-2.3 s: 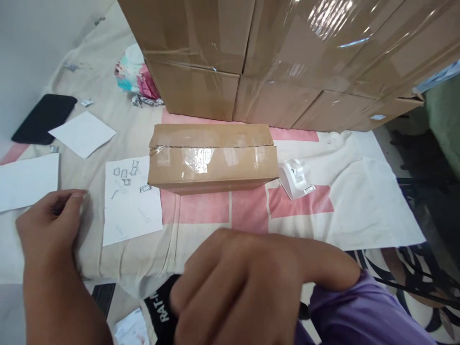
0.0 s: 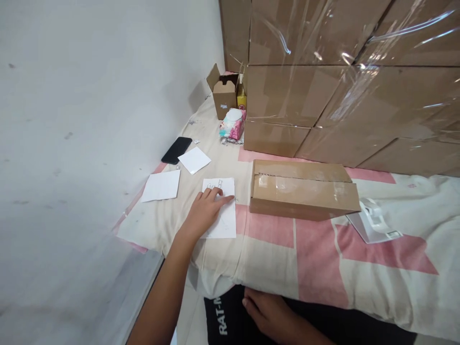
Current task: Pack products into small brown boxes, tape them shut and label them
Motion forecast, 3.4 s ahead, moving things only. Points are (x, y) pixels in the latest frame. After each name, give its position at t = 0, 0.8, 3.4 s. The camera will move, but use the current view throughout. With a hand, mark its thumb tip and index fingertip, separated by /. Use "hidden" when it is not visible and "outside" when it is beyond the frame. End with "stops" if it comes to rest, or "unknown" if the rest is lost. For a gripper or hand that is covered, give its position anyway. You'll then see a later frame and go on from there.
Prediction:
taped brown cardboard box: (304, 190) (304, 190) (315, 205)
left hand: (216, 203)/(229, 199) (229, 224)/(228, 226) unknown
right hand: (245, 302)/(247, 309) (244, 251)/(240, 230) (333, 244)/(336, 215)

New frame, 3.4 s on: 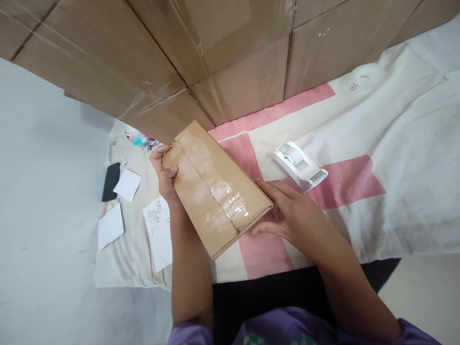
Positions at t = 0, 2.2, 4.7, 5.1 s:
taped brown cardboard box: (214, 189) hidden outside outside

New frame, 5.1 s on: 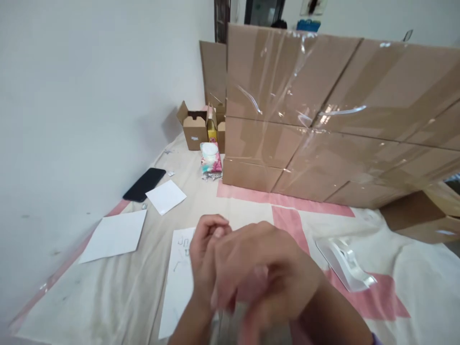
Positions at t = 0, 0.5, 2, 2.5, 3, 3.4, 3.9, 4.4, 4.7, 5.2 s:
brown box with notched flaps: (195, 128) (195, 128) hidden (326, 256) (320, 264) (321, 267) (312, 263) (321, 269) (319, 267) (326, 271)
yellow snack box: (211, 126) (208, 117) (321, 317) (304, 318) outside (306, 235) (308, 231) (346, 234) (353, 256) hidden
left hand: (221, 219)/(223, 219) (189, 137)/(181, 134) unknown
right hand: (216, 290)/(219, 277) (201, 125)/(205, 125) outside (314, 330)/(303, 299) outside/(420, 246) (335, 258)/(317, 234) (333, 254)/(319, 223) (396, 253)/(387, 193) (401, 268)/(353, 225) unknown

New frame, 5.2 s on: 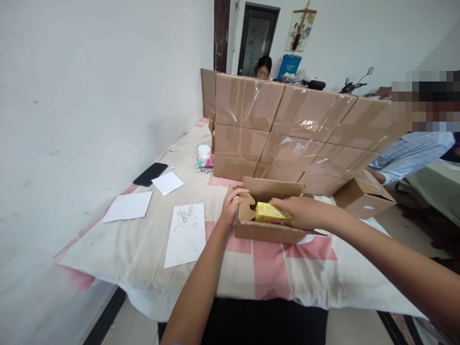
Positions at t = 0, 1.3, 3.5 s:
left hand: (240, 201)/(248, 194) (252, 211)/(254, 219) (233, 205)/(235, 203)

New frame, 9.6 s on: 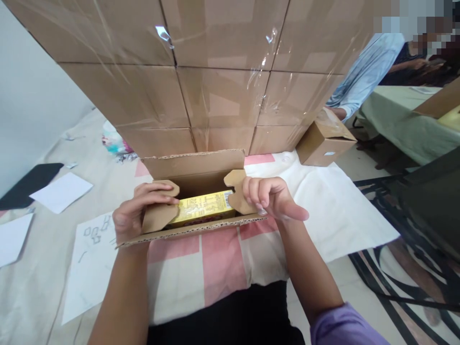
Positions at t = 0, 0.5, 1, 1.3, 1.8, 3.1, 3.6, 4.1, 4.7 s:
brown box with notched flaps: (198, 196) (195, 196) (195, 198) (196, 197) (201, 203) (199, 201) (199, 202) (202, 199) (195, 182)
right hand: (315, 222)/(267, 209) (308, 198)/(258, 210) (264, 184)/(247, 210) (268, 199)/(241, 213) (262, 178)/(252, 185) (257, 182)/(268, 177) (275, 202)/(247, 161) (237, 183)/(245, 152) (281, 175)/(269, 181)

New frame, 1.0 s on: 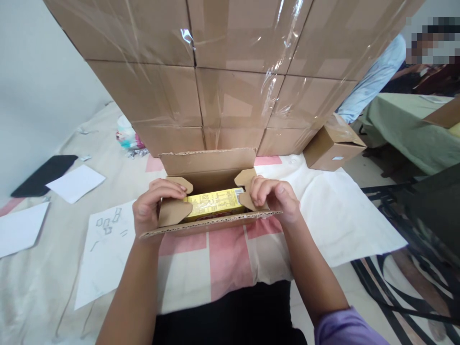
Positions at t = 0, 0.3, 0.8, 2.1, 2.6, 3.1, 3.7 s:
brown box with notched flaps: (210, 195) (211, 193) (215, 200) (212, 198) (212, 199) (214, 196) (208, 179)
left hand: (142, 205)/(182, 199) (165, 192)/(169, 167) (171, 191)/(177, 180) (171, 188)/(173, 179) (168, 182)/(172, 190) (177, 196)/(184, 186) (213, 199)/(216, 183)
right hand: (279, 184)/(260, 209) (283, 198)/(254, 212) (276, 178)/(265, 185) (269, 182)/(280, 178) (289, 202)/(260, 162) (250, 183)/(258, 153) (292, 177)/(279, 182)

